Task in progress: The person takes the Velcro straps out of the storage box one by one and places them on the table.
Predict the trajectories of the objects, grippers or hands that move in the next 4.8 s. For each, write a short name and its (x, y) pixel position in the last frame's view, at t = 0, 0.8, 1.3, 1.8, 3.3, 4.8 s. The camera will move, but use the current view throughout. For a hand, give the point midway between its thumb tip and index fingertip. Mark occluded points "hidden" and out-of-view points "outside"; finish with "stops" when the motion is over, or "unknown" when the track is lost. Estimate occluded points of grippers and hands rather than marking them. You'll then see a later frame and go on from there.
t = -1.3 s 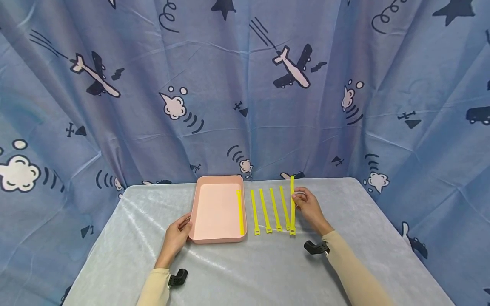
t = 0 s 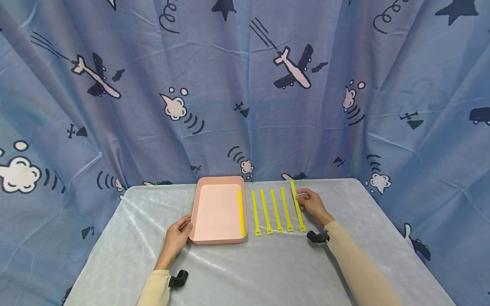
right hand: (305, 194) (305, 196) (303, 191) (292, 193) (251, 207) (236, 214)

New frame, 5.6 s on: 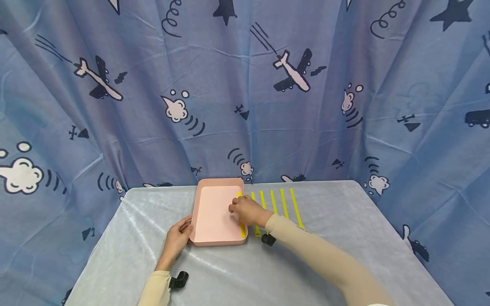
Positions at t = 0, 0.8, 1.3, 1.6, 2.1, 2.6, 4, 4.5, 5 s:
yellow Velcro strap: (241, 215) (235, 218) (235, 217) (235, 217) (232, 216) (232, 213) (245, 202) (251, 211) (255, 207)
right hand: (242, 215) (239, 219) (239, 221) (237, 220) (237, 218) (238, 217) (250, 204) (256, 200) (261, 194)

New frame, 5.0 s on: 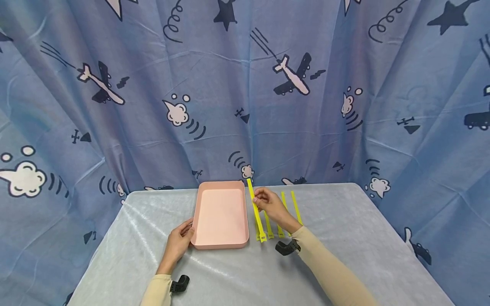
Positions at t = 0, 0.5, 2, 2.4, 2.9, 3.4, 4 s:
yellow Velcro strap: (256, 210) (263, 211) (297, 212) (303, 210) (308, 210) (307, 211) (307, 214)
right hand: (261, 196) (268, 195) (302, 198) (309, 196) (314, 197) stops

